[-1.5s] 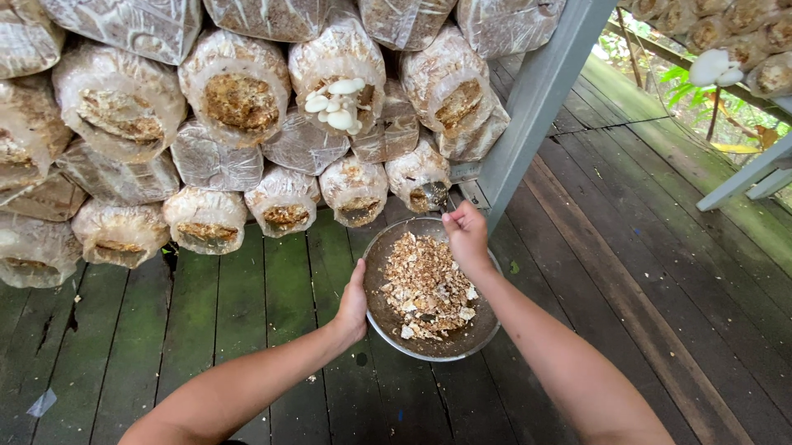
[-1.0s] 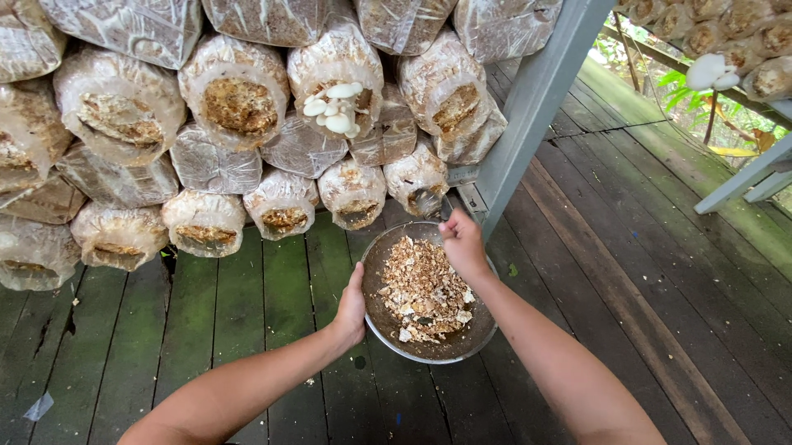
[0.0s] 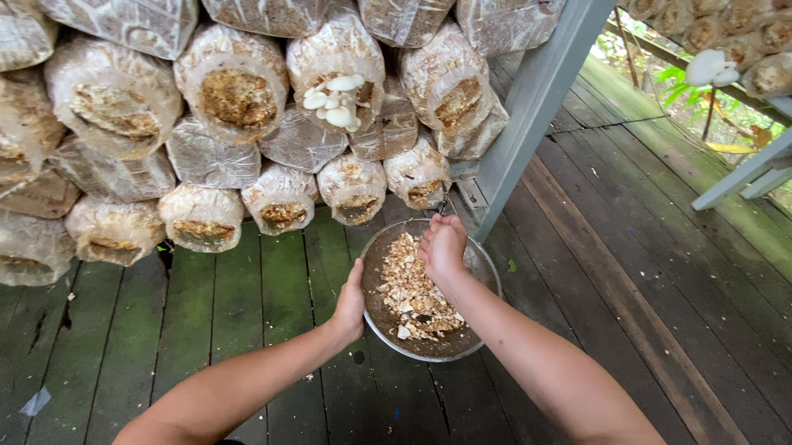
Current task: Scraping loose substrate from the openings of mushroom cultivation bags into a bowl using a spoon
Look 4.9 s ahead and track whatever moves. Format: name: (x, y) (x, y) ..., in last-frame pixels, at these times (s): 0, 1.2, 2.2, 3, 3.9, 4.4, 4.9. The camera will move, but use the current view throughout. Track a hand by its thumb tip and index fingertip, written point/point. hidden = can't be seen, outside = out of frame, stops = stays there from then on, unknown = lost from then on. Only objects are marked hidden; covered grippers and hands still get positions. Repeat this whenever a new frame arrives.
metal spoon: (441, 206) (427, 208) (428, 210) (432, 210) (441, 199) (448, 183) (444, 183)
right hand: (437, 217)/(440, 220) (424, 227)/(421, 228) (421, 232)/(416, 233) (426, 225)/(420, 229) (438, 221)/(429, 228) (449, 197)/(443, 207) (445, 195)/(438, 206)

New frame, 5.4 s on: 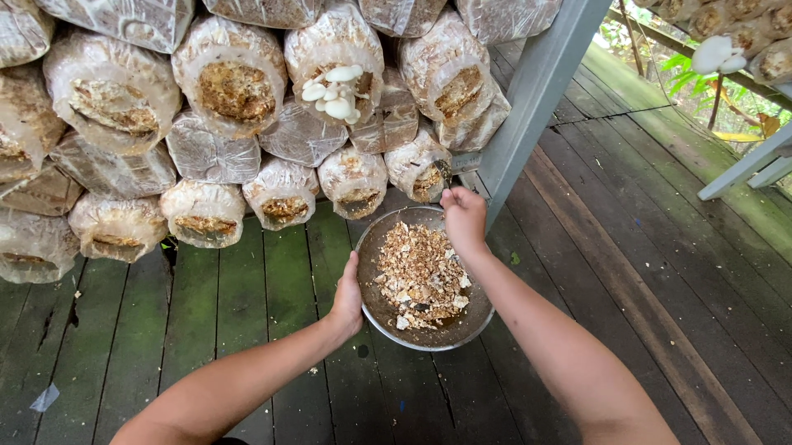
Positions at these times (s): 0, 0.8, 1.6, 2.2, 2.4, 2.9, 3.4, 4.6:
metal spoon: (445, 177) (448, 186) (441, 204) (439, 195) (448, 190) (447, 185) (446, 193) (446, 187)
right hand: (448, 194)/(440, 205) (445, 199)/(438, 210) (435, 218)/(428, 228) (438, 216)/(429, 226) (446, 206)/(437, 218) (446, 199)/(437, 211) (440, 206)/(431, 216) (442, 200)/(436, 208)

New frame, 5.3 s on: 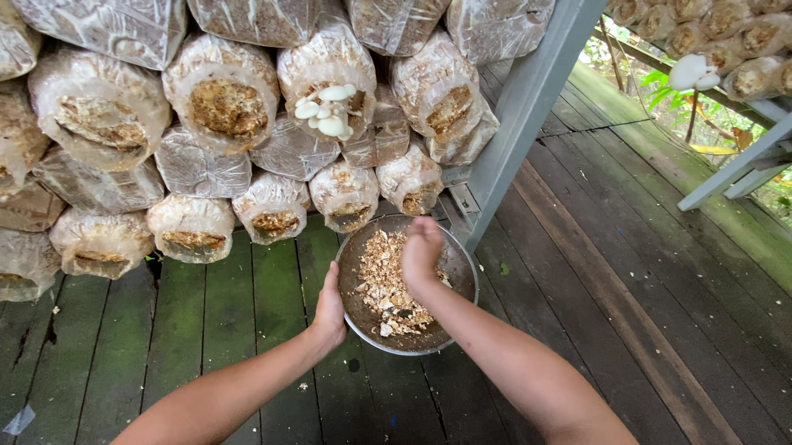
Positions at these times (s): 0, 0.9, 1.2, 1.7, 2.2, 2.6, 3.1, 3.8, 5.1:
metal spoon: (421, 210) (413, 212) (422, 206) (398, 213) (419, 215) (431, 208) (416, 212) (435, 218) (434, 209)
right hand: (414, 226)/(408, 227) (409, 227)/(399, 234) (417, 225)/(411, 227) (394, 232)/(384, 240) (414, 230)/(405, 235) (425, 225)/(415, 230) (415, 230)/(404, 236) (437, 232)/(424, 239) (436, 218)/(423, 226)

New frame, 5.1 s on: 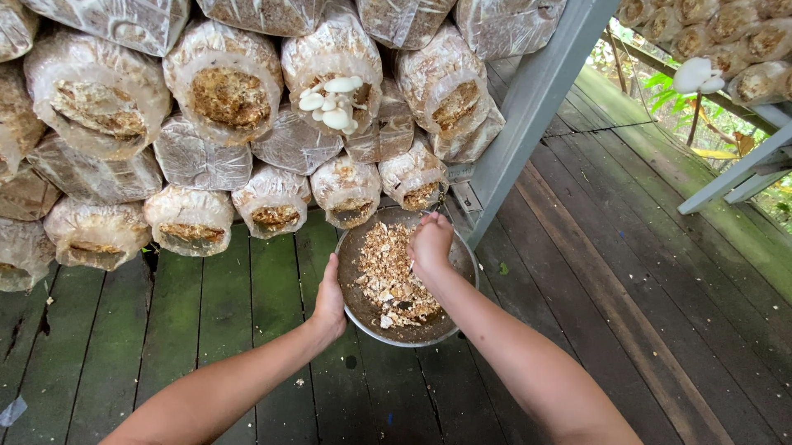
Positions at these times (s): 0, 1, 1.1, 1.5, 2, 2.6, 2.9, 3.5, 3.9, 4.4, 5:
metal spoon: (436, 205) (432, 209) (420, 218) (427, 213) (421, 216) (434, 206) (436, 206) (440, 197) (440, 197) (432, 194) (423, 189)
right hand: (438, 215)/(424, 222) (429, 226)/(416, 240) (419, 239)/(407, 253) (427, 230)/(413, 244) (422, 237)/(407, 250) (430, 225)/(414, 237) (435, 222)/(420, 229) (438, 209)/(425, 215) (434, 212)/(417, 223) (435, 205)/(430, 213) (434, 202)/(426, 211)

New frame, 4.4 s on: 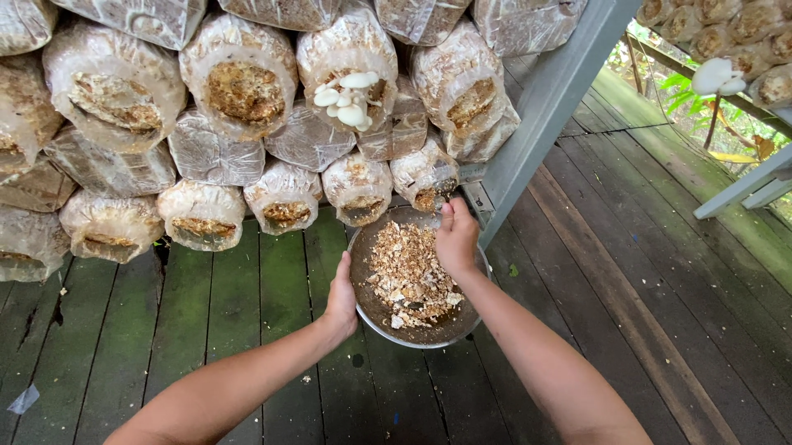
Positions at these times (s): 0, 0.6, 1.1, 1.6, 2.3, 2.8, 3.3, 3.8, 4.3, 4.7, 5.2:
metal spoon: (443, 194) (433, 189) (428, 199) (431, 191) (427, 185) (433, 191) (426, 193) (424, 189) (430, 202) (432, 208) (423, 201)
right hand: (446, 206)/(440, 213) (444, 203)/(436, 211) (438, 211)/(435, 229) (445, 203)/(441, 223) (438, 199)/(430, 218) (445, 203)/(436, 219) (438, 206)/(438, 225) (436, 207)/(440, 217) (446, 217)/(446, 220) (430, 230)/(436, 239) (446, 233)/(435, 225)

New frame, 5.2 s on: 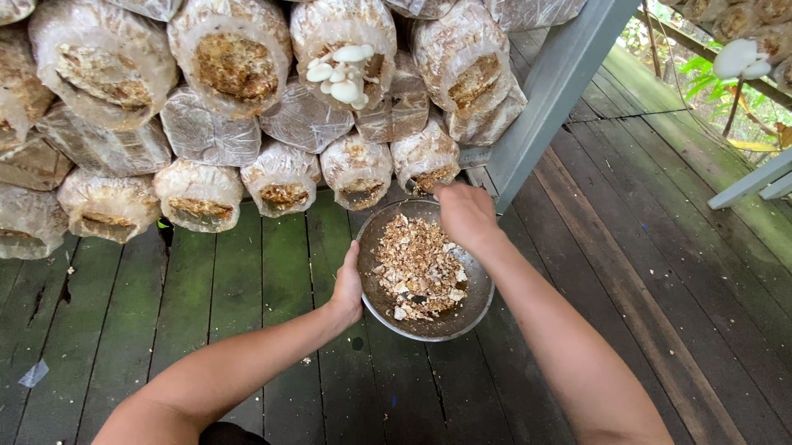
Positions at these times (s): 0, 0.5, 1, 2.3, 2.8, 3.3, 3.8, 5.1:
metal spoon: (427, 187) (433, 192) (436, 197) (450, 185) (451, 184) (450, 193) stops
right hand: (450, 220)/(438, 212) (449, 215)/(444, 211) (448, 208)/(456, 214) (466, 197)/(469, 202) (467, 196)/(472, 199) (463, 203)/(467, 205) (453, 202)/(456, 206) (457, 206)/(463, 209)

